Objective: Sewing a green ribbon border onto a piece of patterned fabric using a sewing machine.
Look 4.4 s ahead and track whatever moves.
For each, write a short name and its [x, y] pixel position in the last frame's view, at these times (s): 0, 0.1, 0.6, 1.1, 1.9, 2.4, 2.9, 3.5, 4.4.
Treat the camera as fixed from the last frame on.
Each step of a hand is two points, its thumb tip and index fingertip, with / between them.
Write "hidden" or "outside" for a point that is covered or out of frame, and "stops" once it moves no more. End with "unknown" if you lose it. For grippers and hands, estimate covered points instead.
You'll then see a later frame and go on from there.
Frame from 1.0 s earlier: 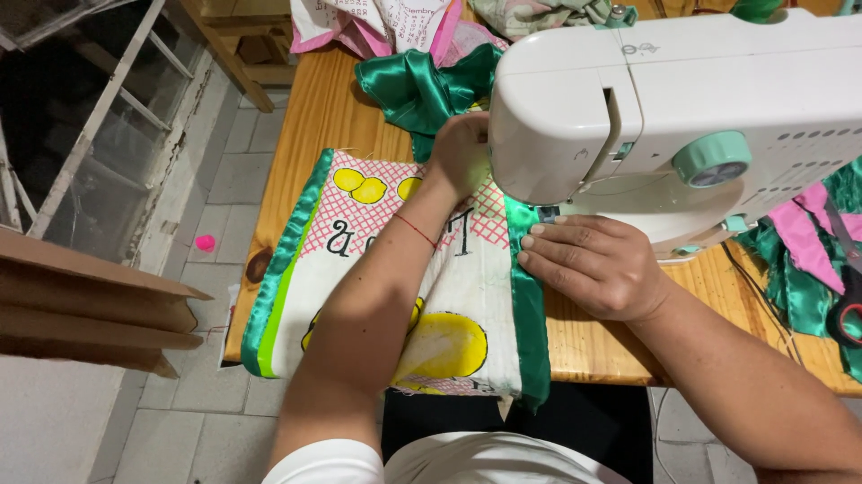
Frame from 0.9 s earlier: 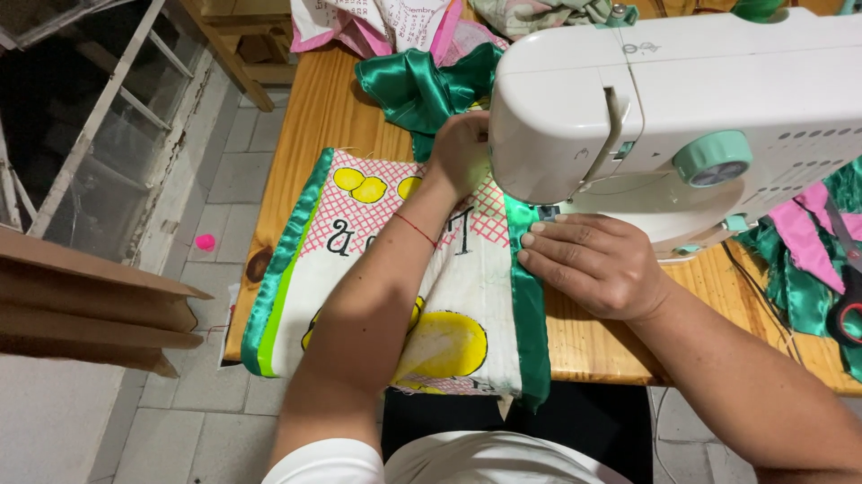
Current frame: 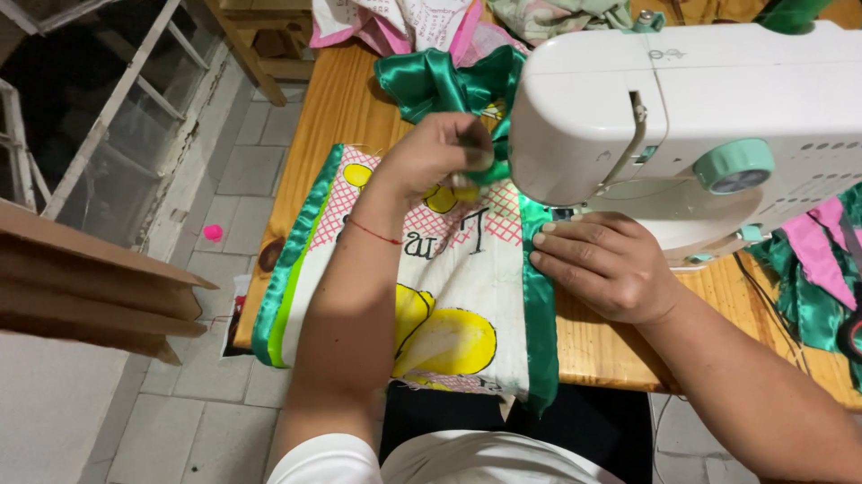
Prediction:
left hand: [497, 161]/[494, 145] [483, 182]/[491, 162] [465, 191]/[491, 171] [447, 101]/[448, 87] [514, 175]/[510, 170] [515, 164]/[512, 165] [509, 159]/[506, 162] [515, 154]/[496, 153] [496, 157]/[514, 162]
right hand: [547, 273]/[529, 262] [545, 273]/[529, 262] [543, 273]/[528, 262] [547, 274]/[530, 263] [536, 312]/[530, 304] [553, 274]/[537, 261] [551, 290]/[534, 280] [549, 286]/[531, 273] [553, 271]/[534, 261]

